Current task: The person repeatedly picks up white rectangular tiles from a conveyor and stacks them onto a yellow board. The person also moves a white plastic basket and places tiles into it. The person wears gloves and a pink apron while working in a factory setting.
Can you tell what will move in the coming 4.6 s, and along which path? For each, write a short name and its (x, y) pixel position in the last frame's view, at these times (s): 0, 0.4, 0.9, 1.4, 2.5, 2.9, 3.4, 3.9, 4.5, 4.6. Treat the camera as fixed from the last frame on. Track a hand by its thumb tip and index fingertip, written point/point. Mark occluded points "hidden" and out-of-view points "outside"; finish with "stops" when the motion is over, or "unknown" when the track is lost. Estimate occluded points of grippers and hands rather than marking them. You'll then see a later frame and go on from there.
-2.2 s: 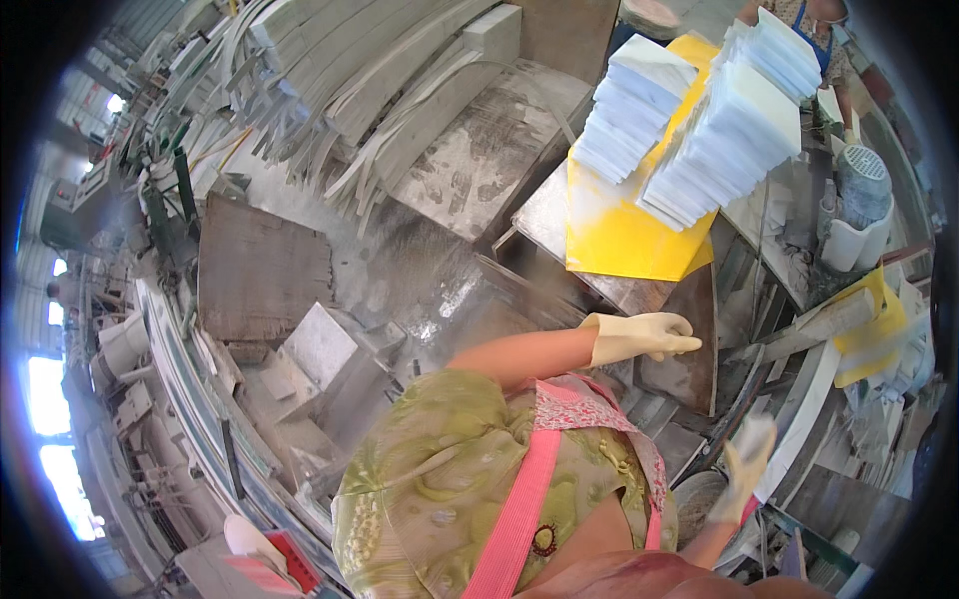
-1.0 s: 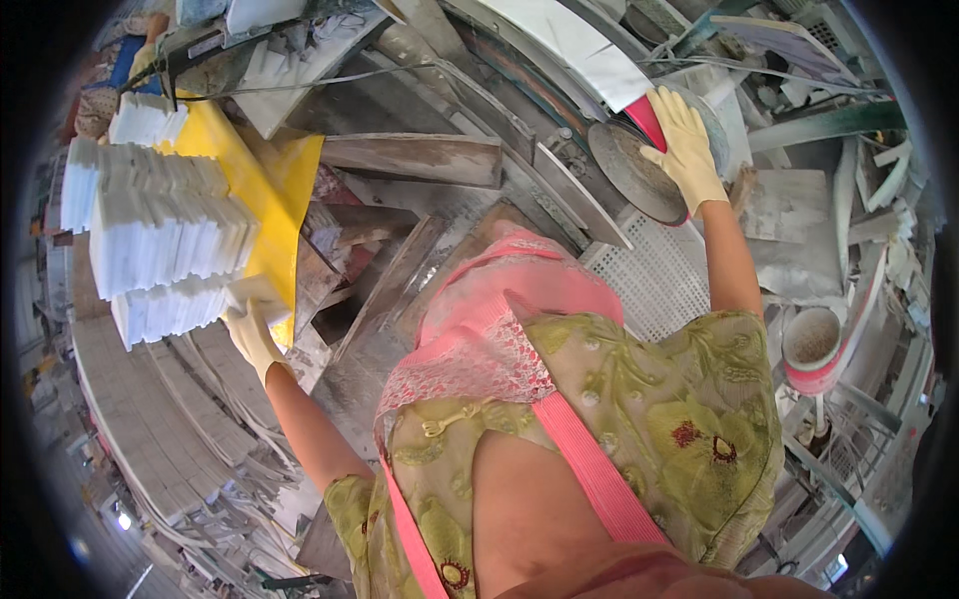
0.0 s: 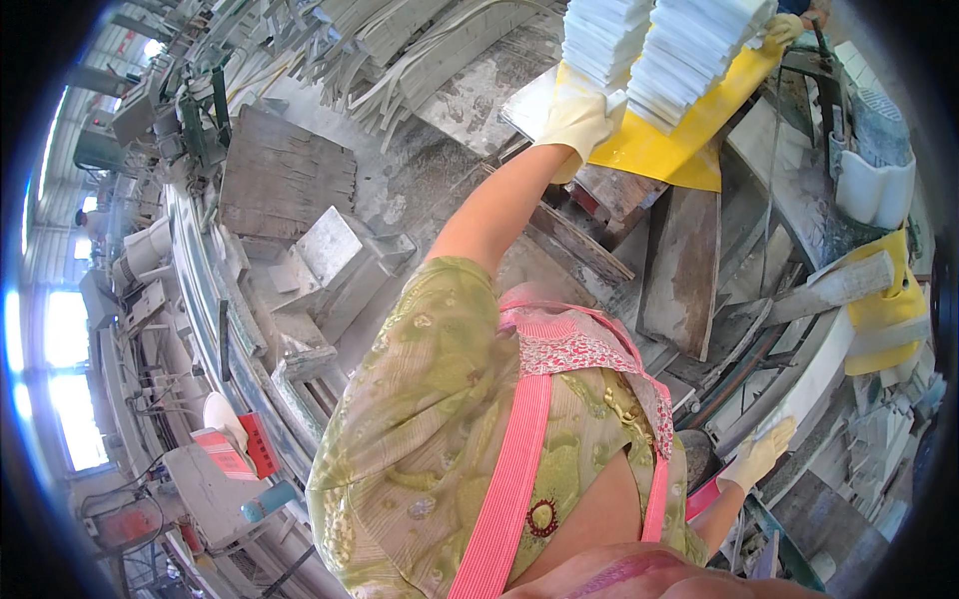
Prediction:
small stack of white tiles: (607, 105) (613, 113) (624, 113) (599, 105) (591, 108) (610, 107) (625, 112) (632, 116) (575, 115) (575, 116)
white rectangular tiles: (773, 425) (749, 301) (624, 154) hidden hidden hidden hidden hidden hidden hidden
white rectangular tiles: hidden (802, 386) (802, 386) (802, 386) (814, 371) (833, 348) (624, 125) (625, 112) hidden hidden
white rectangular tiles: hidden hidden hidden hidden hidden hidden hidden (827, 317) (839, 352) (841, 344)
left hand: (607, 119)/(594, 114) (623, 127)/(608, 128) (646, 123)/(622, 137) (619, 126)/(598, 124) (613, 128)/(591, 108) (611, 125)/(595, 120) (644, 127)/(613, 124) (637, 154)/(622, 124) (590, 115)/(571, 79) (586, 112)/(565, 79)
right hand: (761, 434)/(791, 417) (753, 313)/(760, 295) (624, 132)/(637, 128) (748, 305)/(759, 299) (790, 398)/(811, 377) (819, 370)/(827, 367) (648, 127)/(659, 125) (628, 152)/(633, 140) (822, 344)/(829, 363) (825, 324)/(834, 347)

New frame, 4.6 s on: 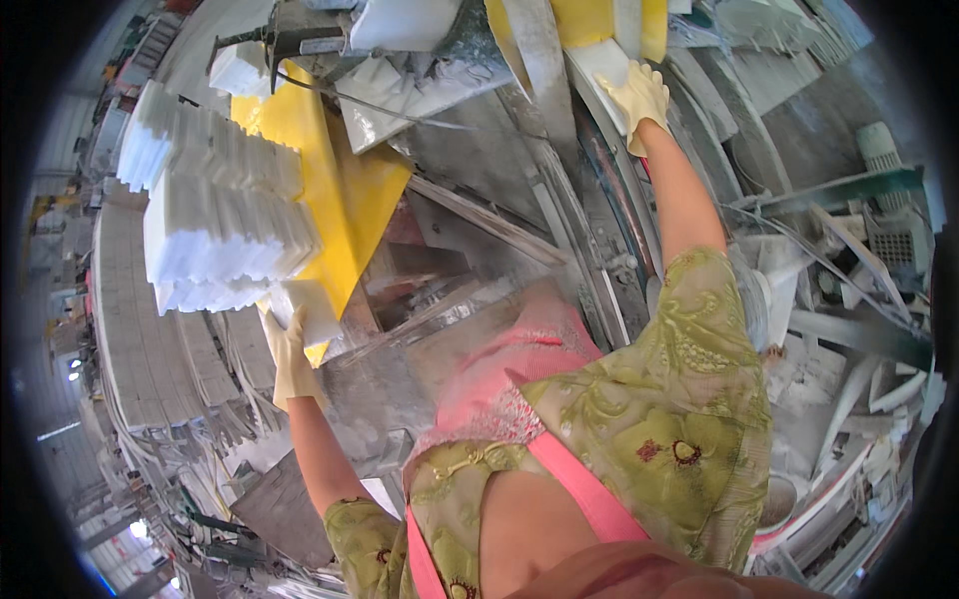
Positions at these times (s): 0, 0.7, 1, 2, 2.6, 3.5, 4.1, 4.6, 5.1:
small stack of white tiles: (304, 310) (301, 312) (304, 308) hidden (307, 282) (305, 277) (310, 287) (305, 294) (308, 298)
white rectangular tiles: (610, 82) (637, 126) (672, 199) (678, 192) (661, 176) (271, 336) (284, 382) hidden hidden
right hand: (595, 78)/(629, 69) (612, 123)/(640, 95) (670, 200)/(675, 162) (672, 197)/(677, 168) (681, 166)/(681, 138) (325, 270)/(335, 260) (333, 309)/(329, 312) (305, 278)/(305, 266) (305, 277)/(303, 270)

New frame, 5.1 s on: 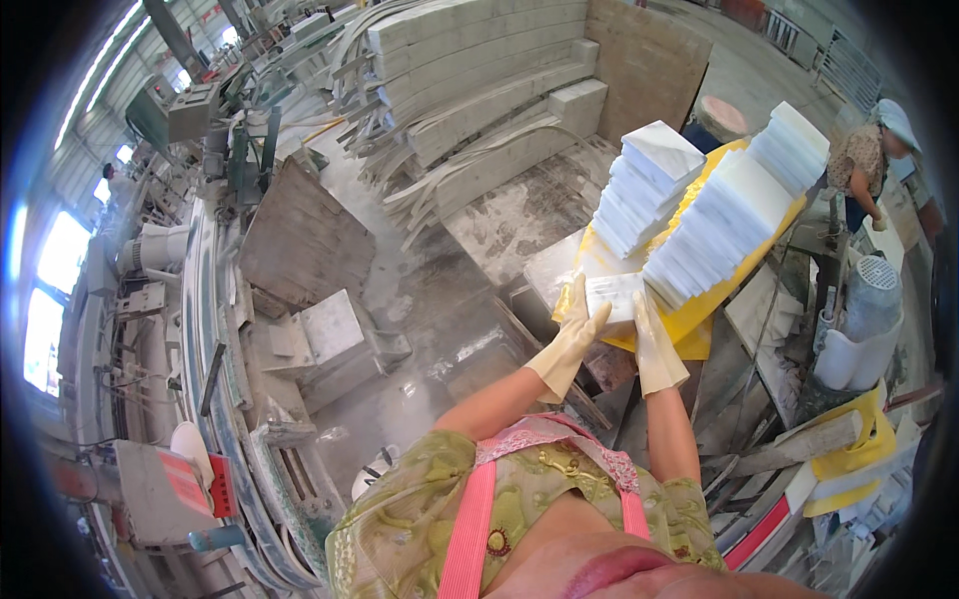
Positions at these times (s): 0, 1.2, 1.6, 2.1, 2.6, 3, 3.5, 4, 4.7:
small stack of white tiles: (614, 297) (623, 289) (625, 298) (536, 205) (406, 150) (472, 98) (573, 60) stops
left hand: (610, 310)/(577, 273) (612, 310)/(620, 239) (617, 321)/(609, 290) (527, 219)/(523, 190) (404, 157)/(397, 142) (470, 104)/(466, 92) (571, 59)/(579, 57) stops
right hand: (641, 297)/(633, 281) (629, 280)/(620, 267) (630, 286)/(625, 272) (560, 193)/(572, 178) (556, 206)/(568, 206) (579, 186)/(586, 189) (598, 174)/(599, 183) (592, 164)/(591, 174) (590, 82)/(593, 80)

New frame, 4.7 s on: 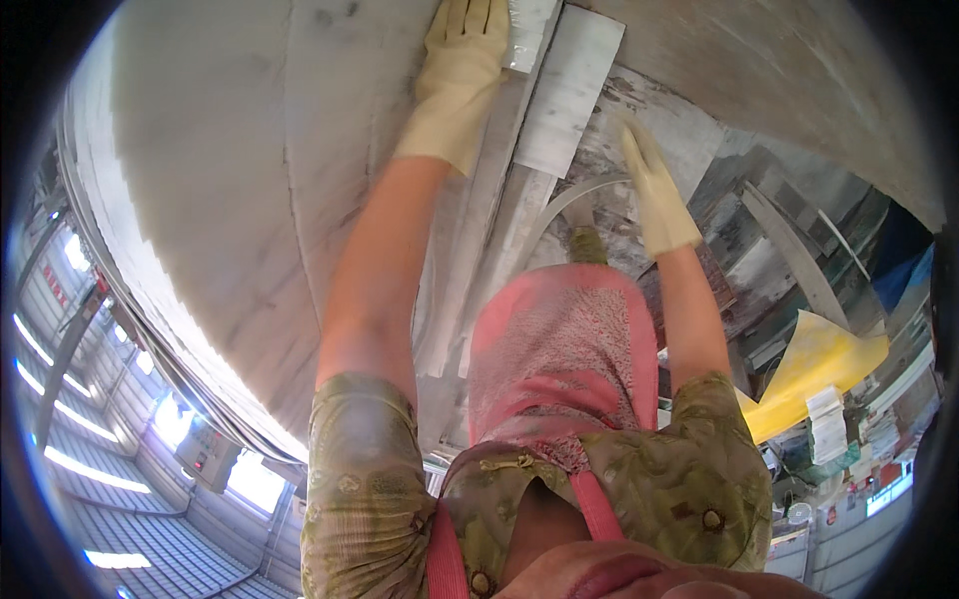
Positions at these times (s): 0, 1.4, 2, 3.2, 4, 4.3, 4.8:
small stack of white tiles: (517, 36) (507, 26) (502, 23) hidden hidden hidden hidden
long flexible pale gray strip: (539, 225) (539, 225) (539, 225) (539, 225) (517, 247) (522, 242) (527, 236)
left hand: (489, 32)/(482, 1) (425, 128)/(446, 104) (429, 126)/(449, 103) (462, 147)/(469, 137) (492, 322)/(488, 313) (502, 332)/(497, 321) (515, 299)/(492, 274)
right hand: (620, 157)/(615, 120) (551, 40)/outside (529, 41)/outside (551, 30)/(555, 17) (587, 252)/(579, 263) (544, 223)/(548, 216) (530, 246)/(526, 249)

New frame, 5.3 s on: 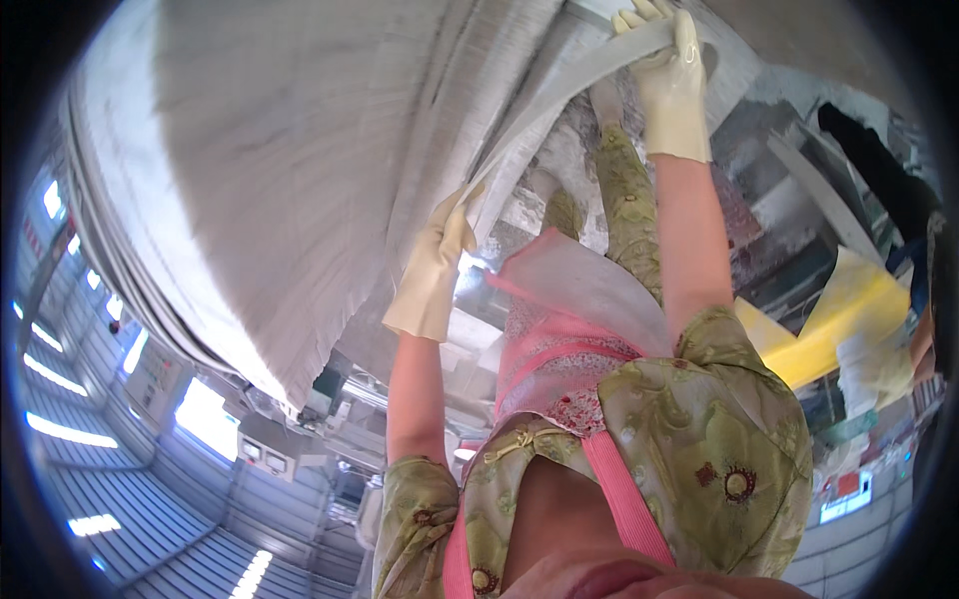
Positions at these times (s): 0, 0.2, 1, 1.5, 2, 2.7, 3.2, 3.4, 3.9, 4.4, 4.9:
long flexible pale gray strip: (551, 93) (505, 90) (458, 38) (471, 28) (586, 121) (234, 229) (205, 167) (207, 153) (177, 139) (183, 75) (183, 75)
left hand: (466, 199)/(476, 185) (426, 200)/(447, 189) (419, 156)/(441, 149) (419, 154)/(440, 152) (472, 263)/(465, 241) (369, 401)/(332, 391) (251, 328)/(247, 344) (249, 320)/(240, 332) (225, 327)/(214, 330) (166, 298)/(152, 279) (118, 159)/(113, 145)
right hand: (676, 17)/(643, 1) outside outside outside (691, 29)/(667, 22) unknown

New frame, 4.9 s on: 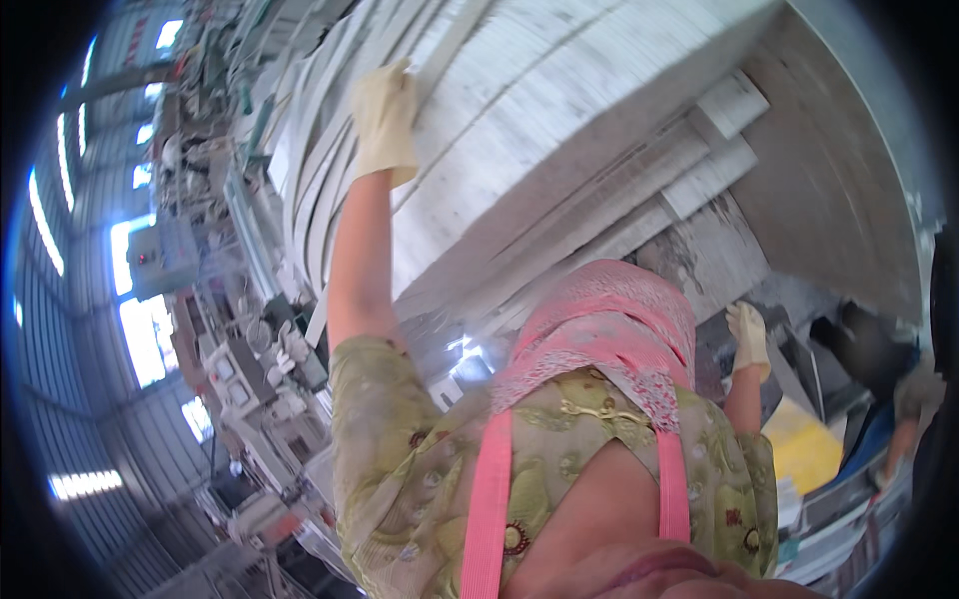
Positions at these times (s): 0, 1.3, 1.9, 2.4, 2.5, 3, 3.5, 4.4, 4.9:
long flexible white strip: hidden (383, 10) (392, 7) (443, 23) (465, 30) (430, 25) (500, 20) (583, 230) (581, 194)
left hand: (404, 73)/(403, 60) (381, 4)/(375, 5) (383, 9)/(376, 15) (445, 30)/(436, 20) (463, 39)/(454, 20) (357, 134)/(344, 108) (353, 176)/(351, 165) (449, 322)/(447, 316) (449, 324)/(445, 323)
right hand: (741, 301)/(734, 299) (746, 285)/(741, 286) (743, 247)/(738, 247) (683, 27)/(646, 34) outside unknown

